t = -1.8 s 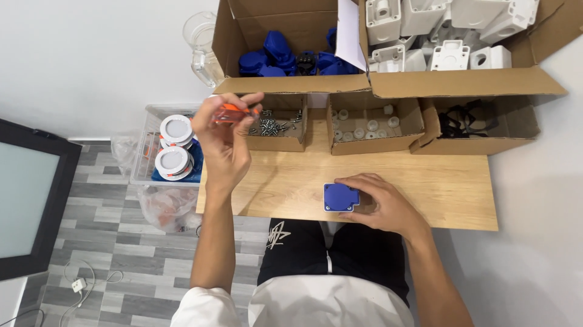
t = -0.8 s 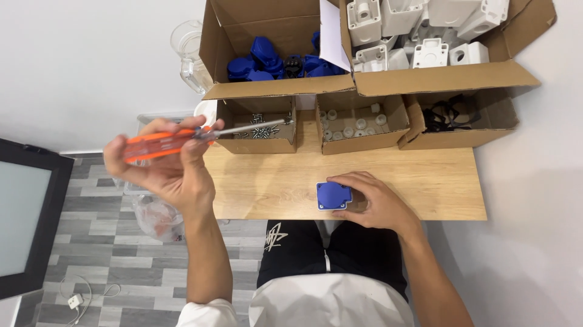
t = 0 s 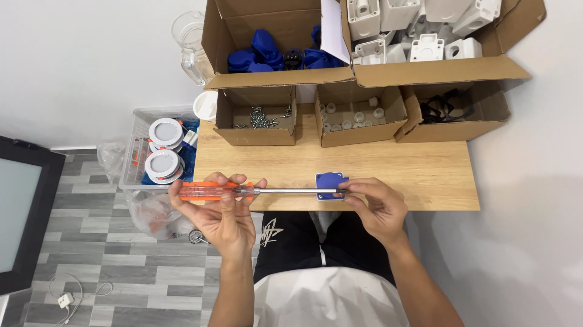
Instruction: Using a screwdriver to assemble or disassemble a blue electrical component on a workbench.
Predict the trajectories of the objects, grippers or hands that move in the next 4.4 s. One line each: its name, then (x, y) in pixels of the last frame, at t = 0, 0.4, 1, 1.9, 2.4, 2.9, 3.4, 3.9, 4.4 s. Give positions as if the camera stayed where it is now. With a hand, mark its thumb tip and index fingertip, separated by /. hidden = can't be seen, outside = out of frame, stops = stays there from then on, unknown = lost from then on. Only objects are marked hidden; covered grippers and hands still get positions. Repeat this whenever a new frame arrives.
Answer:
orange-handled screwdriver: (257, 191) (258, 191) (258, 193) (311, 177) (370, 142) (368, 133) (367, 140) (355, 146) (355, 148)
small metal screw: (342, 191) (343, 191) (346, 193) (372, 171) (377, 178) (329, 167) (335, 175) stops
left hand: (227, 190)/(173, 180) (229, 190)/(177, 180) (229, 192)/(178, 182) (317, 193)/(262, 175) (325, 177)/(308, 142) (339, 204)/(330, 167) (338, 209)/(336, 170) (345, 215)/(340, 175) (344, 216)/(339, 176)
right hand: (344, 197)/(347, 186) (345, 192)/(348, 184) (346, 193)/(350, 184) (345, 187)/(343, 158) (365, 154)/(377, 101) (373, 133)/(404, 77) (370, 144)/(389, 95) (350, 147)/(361, 99) (329, 148)/(347, 105)

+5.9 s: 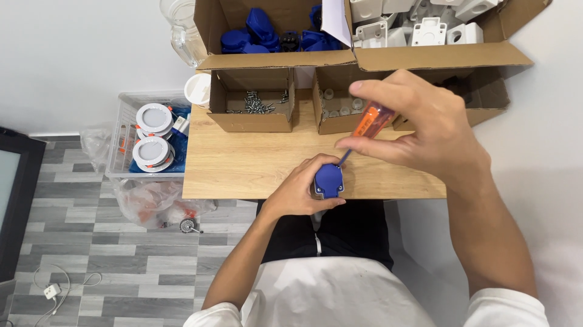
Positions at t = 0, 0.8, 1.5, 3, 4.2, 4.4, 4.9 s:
right hand: (337, 140)/(357, 93) (336, 127)/(355, 92) (350, 135)/(358, 88) (375, 149)/(349, 100) (328, 137)/(353, 92) (330, 155)/(352, 96) (345, 140)/(358, 90)

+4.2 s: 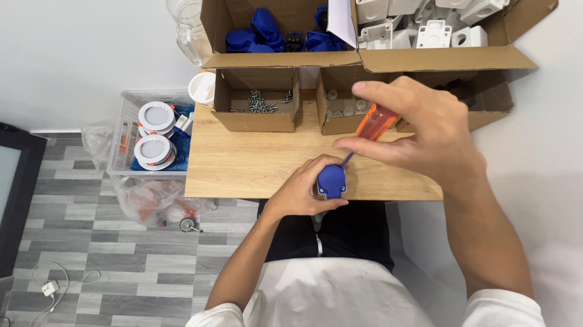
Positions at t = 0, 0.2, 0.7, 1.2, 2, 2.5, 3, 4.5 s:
orange-handled screwdriver: (365, 136) (365, 138) (367, 136) (365, 139) (366, 138) (364, 139) (365, 137) (417, 151)
left hand: (347, 205)/(344, 166) (346, 205)/(343, 164) (347, 205)/(344, 165) (347, 207)/(344, 167) (346, 205)/(342, 166) (347, 206)/(344, 167) (346, 206)/(343, 165) (343, 199)/(328, 161)
right hand: (333, 138)/(361, 93) (335, 155)/(359, 97) (351, 141)/(365, 91) (356, 131)/(352, 99) (335, 142)/(363, 97) (360, 147)/(368, 96) (335, 150)/(372, 101) (443, 141)/(473, 138)

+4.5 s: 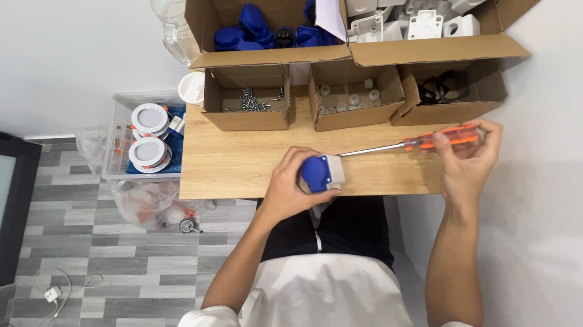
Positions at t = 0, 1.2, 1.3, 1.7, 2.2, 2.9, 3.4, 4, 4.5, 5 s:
orange-handled screwdriver: (412, 144) (354, 162) stops
assembled blue and white socket: (322, 173) (314, 183) (312, 183) (295, 183) (125, 163) (153, 147) hidden hidden hidden (175, 164)
blue socket cover with black terminal block: (253, 18) (253, 18) (253, 18) (253, 18) (253, 18) (253, 18) (253, 18) (254, 18) (272, 96) (311, 179)
left hand: (338, 195)/(321, 157) (314, 193)/(310, 155) (317, 196)/(309, 159) (314, 213)/(289, 151) (192, 157)/(164, 135) (161, 134)/(151, 129) (243, 12)/outside (263, 29)/(259, 8) (289, 104)/(276, 78) (313, 189)/(322, 182)
right hand: (437, 132)/(467, 128) (326, 201)/(324, 175) (318, 209)/(325, 168) (310, 206)/(311, 167) (339, 179)/(344, 156) (387, 159)/(396, 148) (387, 162)/(395, 151) (390, 161)/(395, 155) (402, 158)/(397, 154) (440, 94)/(446, 84)

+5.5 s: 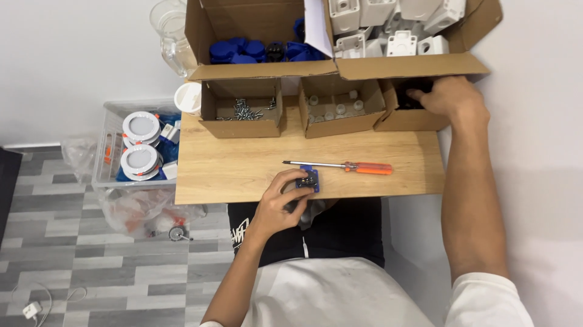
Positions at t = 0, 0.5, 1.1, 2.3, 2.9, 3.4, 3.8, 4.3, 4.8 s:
blue socket cover with black terminal block: (308, 180) (304, 178) (310, 177) (311, 168) (312, 171) (311, 171) (311, 173) stops
black rubber gasket: hidden (423, 96) (359, 156) (312, 169) (313, 171) stops
left hand: (307, 194)/(313, 192) (305, 191)/(310, 186) (305, 189)/(297, 172) (301, 169)/(305, 169) (303, 175)/(308, 171) (306, 177)/(308, 172) (304, 179)/(308, 174) (302, 185)/(304, 190) (310, 185)/(304, 183)
right hand: (408, 90)/(433, 89) (433, 90)/(425, 85) (367, 162)/(372, 155) (320, 175)/(318, 170) (324, 176)/(319, 173) (323, 177)/(317, 171) (320, 181)/(317, 177) (324, 184)/(319, 186) (325, 184)/(319, 183)

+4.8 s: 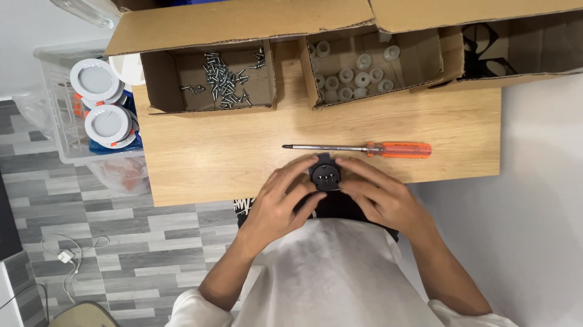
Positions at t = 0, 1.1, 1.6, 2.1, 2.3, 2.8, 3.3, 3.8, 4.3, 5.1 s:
blue socket cover with black terminal block: (325, 174) (328, 185) (306, 181) (303, 174) (299, 176) (275, 181) (295, 193) (320, 189) stops
black rubber gasket: (325, 174) (328, 188) (307, 184) (304, 177) (300, 180) (277, 184) (301, 193) hidden hidden hidden
white plastic socket housing: hidden hidden outside outside outside (351, 189) (321, 181) (328, 180) (323, 183) (323, 189)
left hand: (323, 191)/(316, 188) (320, 183)/(321, 180) (321, 194)/(313, 159) (317, 190)/(306, 149) (315, 192)/(301, 150) (291, 196)/(261, 161) (304, 214)/(282, 162) (320, 203)/(321, 168) (328, 208)/(325, 167) (329, 206)/(325, 171)
right hand: (343, 187)/(335, 185) (340, 180)/(339, 176) (388, 126)/(395, 108) outside outside (347, 212)/(374, 161) (314, 196)/(327, 158) (312, 195)/(328, 150) (312, 198)/(328, 151) (339, 202)/(338, 144)

